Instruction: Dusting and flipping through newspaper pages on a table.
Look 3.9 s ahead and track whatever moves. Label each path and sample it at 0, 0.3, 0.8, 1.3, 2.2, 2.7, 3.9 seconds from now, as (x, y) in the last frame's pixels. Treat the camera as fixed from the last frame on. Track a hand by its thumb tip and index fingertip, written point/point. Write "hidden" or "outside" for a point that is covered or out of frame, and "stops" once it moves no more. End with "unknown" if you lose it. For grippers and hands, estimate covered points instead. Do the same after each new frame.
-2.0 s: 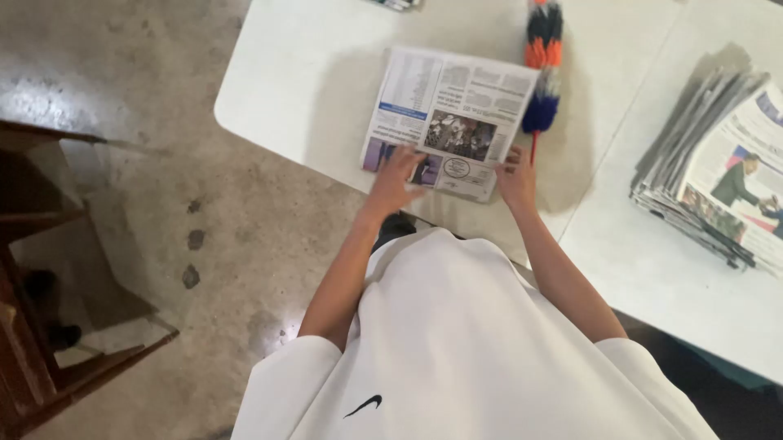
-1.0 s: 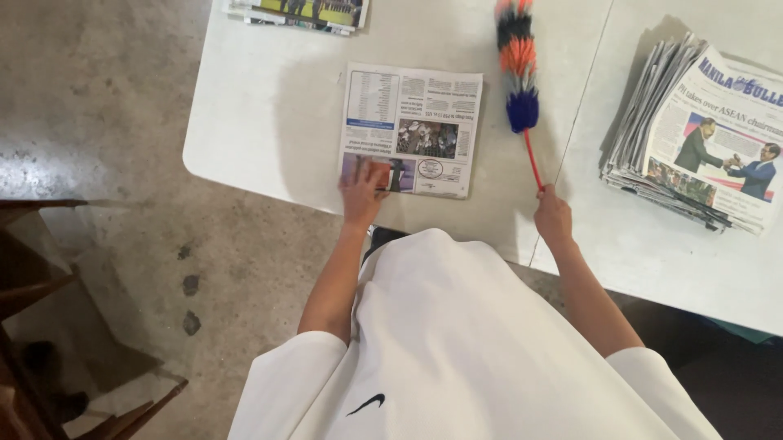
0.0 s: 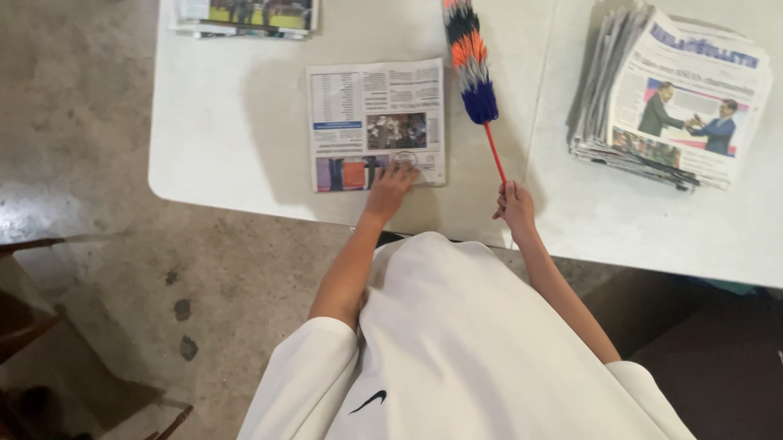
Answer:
orange, grey and blue duster: (476, 83) (489, 85) (484, 84) (492, 65) (406, 121) (490, 108) (458, 77)
Manila Standard newspaper (court headline): (377, 126) (363, 122) (345, 119) (379, 92) (366, 120) (381, 123) (195, 1)
left hand: (411, 188)/(418, 171) (402, 174)/(403, 168) (395, 154)/(422, 144) (371, 97)/(363, 65) (333, 174)/(306, 159) (333, 150)/(321, 124) (150, 59)/(100, 38)
right hand: (511, 183)/(501, 193) (515, 183)/(504, 194) (513, 181)/(503, 192) (511, 169)/(499, 181) (459, 216)/(460, 215) (498, 206)/(504, 232) (314, 63)/(317, 46)

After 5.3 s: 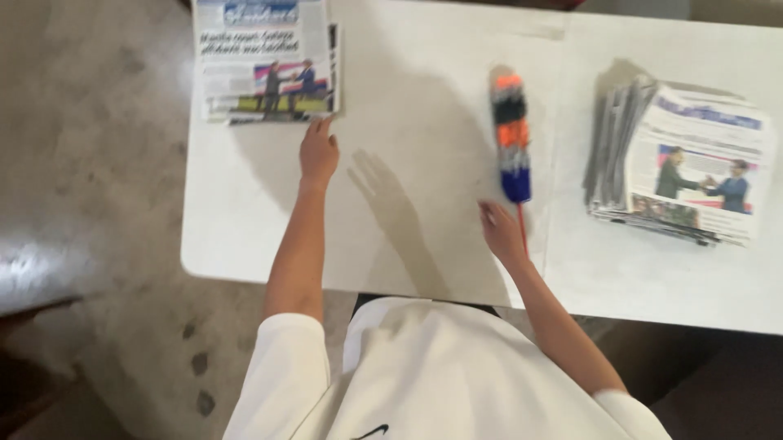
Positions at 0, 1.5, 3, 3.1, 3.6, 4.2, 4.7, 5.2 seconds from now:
orange, grey and blue duster: (514, 164) (514, 164) (514, 164) (514, 164) (509, 136) (426, 192) (445, 199) (489, 163)
Manila Bulletin newspaper: (697, 166) (697, 166) (498, 148) (463, 160) (434, 165) stops
left hand: (332, 138)/(330, 120) (363, 138)/(365, 121) (424, 182)/(426, 179) (392, 190)/(393, 186) (370, 204)/(363, 190) (373, 210)/(369, 194) (371, 217)/(369, 203) (382, 236)/(389, 196)
right hand: (484, 215)/(481, 204) (461, 142)/(460, 125) (523, 204)/(535, 189) (514, 215)/(534, 199) (517, 210)/(521, 203) (480, 251)/(478, 248) (498, 248)/(497, 250) (512, 234)/(507, 230)

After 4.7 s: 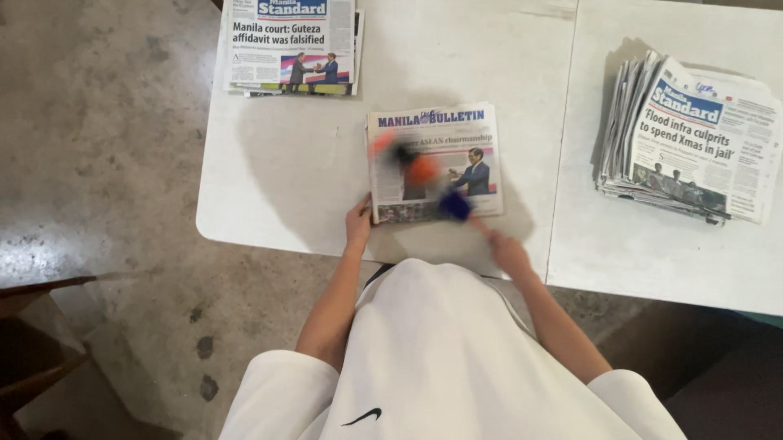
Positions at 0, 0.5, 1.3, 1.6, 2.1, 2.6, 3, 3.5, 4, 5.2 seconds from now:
orange, grey and blue duster: (443, 192) (488, 157) (425, 133) (491, 142) (506, 143) (569, 141) (525, 124) (438, 174) (397, 183) (487, 168)
Manila Bulletin newspaper: (434, 164) (435, 158) (432, 137) (430, 157) (438, 158) (437, 149) (434, 150) (387, 153) (405, 150) (438, 146)
left hand: (370, 209)/(369, 195) (380, 227)/(387, 188) (383, 184)/(387, 190) (388, 212)/(390, 221) (400, 224)/(406, 200) (396, 197)/(398, 185) (372, 184)/(364, 183) (349, 202)/(355, 202) (373, 222)/(378, 224) (353, 238)/(342, 197)
right hand: (495, 240)/(494, 242) (509, 227)/(503, 222) (471, 212)/(466, 205) (516, 211)/(512, 215) (512, 214)/(508, 217) (543, 212)/(527, 214) (519, 201)/(503, 208) (487, 222)/(488, 229) (454, 226)/(454, 229) (519, 230)/(521, 237)

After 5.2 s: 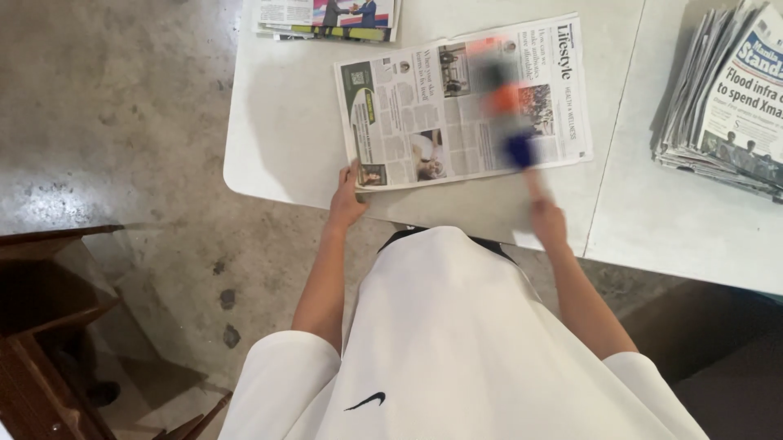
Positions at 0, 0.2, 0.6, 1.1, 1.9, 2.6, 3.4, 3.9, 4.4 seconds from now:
orange, grey and blue duster: (513, 130) (601, 126) (669, 87) (554, 49) (442, 162) (452, 112) (525, 104) (584, 80) (581, 107)
Manila Bulletin newspaper: (460, 105) (460, 104) (471, 83) (425, 109) (429, 114) (476, 89) (482, 90) (483, 98) (455, 92)
left hand: (365, 202)/(356, 159) (375, 179)/(368, 174) (412, 86)/(408, 99) (323, 143)/(310, 143) (327, 172)/(310, 157) (381, 174)/(379, 152) (406, 184)/(407, 174) (433, 189)/(427, 192) (455, 213)/(469, 191)
right hand: (537, 203)/(539, 210) (570, 194)/(554, 204) (609, 173)/(583, 183) (527, 155)/(528, 142) (531, 196)/(516, 180) (495, 175)/(495, 175) (544, 185)/(541, 180) (571, 156)/(565, 159) (568, 197)/(583, 181)

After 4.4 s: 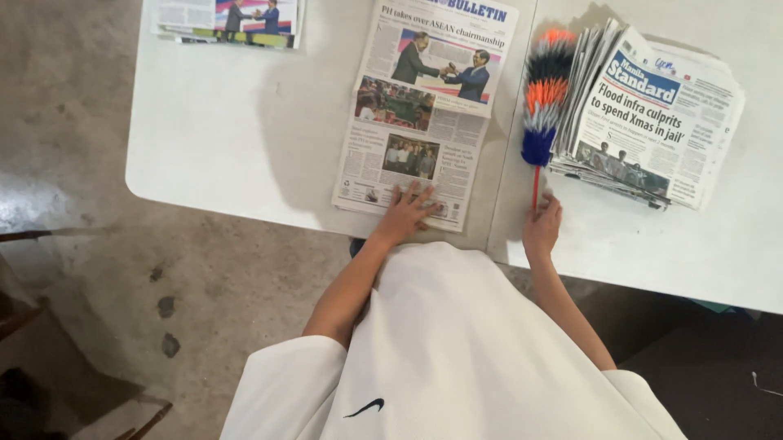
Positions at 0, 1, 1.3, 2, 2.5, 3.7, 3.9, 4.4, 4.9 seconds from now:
orange, grey and blue duster: (540, 127) (523, 130) (525, 131) (575, 114) (497, 129) (356, 97) (439, 55) (501, 107) (414, 167)
Manila Bulletin newspaper: (422, 110) (407, 109) (409, 112) (441, 116) (401, 112) (421, 119) (421, 120) (421, 118) (399, 116)
left hand: (425, 228)/(438, 206) (416, 220)/(426, 209) (421, 208)/(422, 207) (376, 152)/(376, 158) (278, 190)/(279, 196) (298, 206)/(299, 213) (296, 205)/(300, 214) (290, 202)/(294, 212) (271, 205)/(276, 205)
right hand: (531, 211)/(544, 196) (512, 208)/(522, 198) (510, 208)/(516, 200) (537, 194)/(534, 189) (511, 204)/(501, 205) (424, 152)/(427, 154) (448, 138)/(438, 147) (502, 189)/(494, 201) (499, 200)/(498, 196)

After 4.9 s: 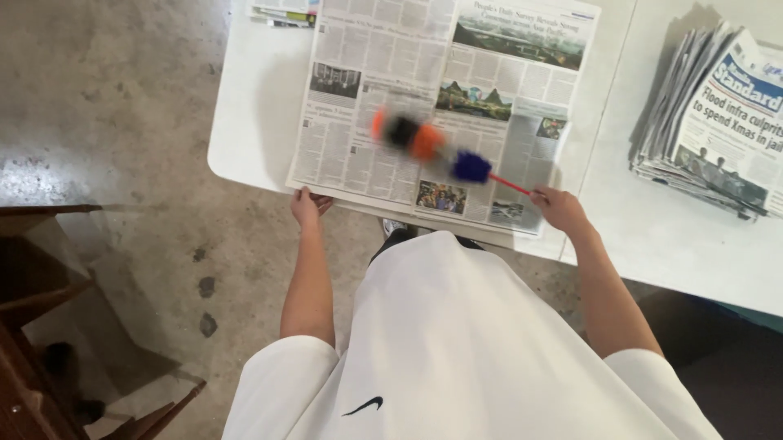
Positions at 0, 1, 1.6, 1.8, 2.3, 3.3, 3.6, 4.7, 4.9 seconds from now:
orange, grey and blue duster: (450, 158) (547, 78) (486, 130) (524, 128) (622, 83) (409, 145) (477, 64) (425, 142) (552, 90)
Manila Bulletin newspaper: (438, 104) (413, 98) (397, 87) (396, 88) (411, 89) (440, 105) (456, 111) stops
left hand: (304, 186)/(308, 187) (410, 192)/(410, 162) (462, 206)/(471, 188) (452, 195)/(466, 189) (405, 146)/(403, 131) (318, 175)/(317, 186) (325, 184)/(324, 190) (312, 180)/(324, 190) (313, 181)/(326, 190)
right hand: (537, 197)/(536, 192) (566, 161)/(556, 173) (552, 198)/(553, 198) (575, 200)/(578, 210) (570, 182)/(556, 196) (480, 205)/(474, 196) (493, 154)/(491, 151) (508, 181)/(504, 182) (533, 172)/(526, 176)

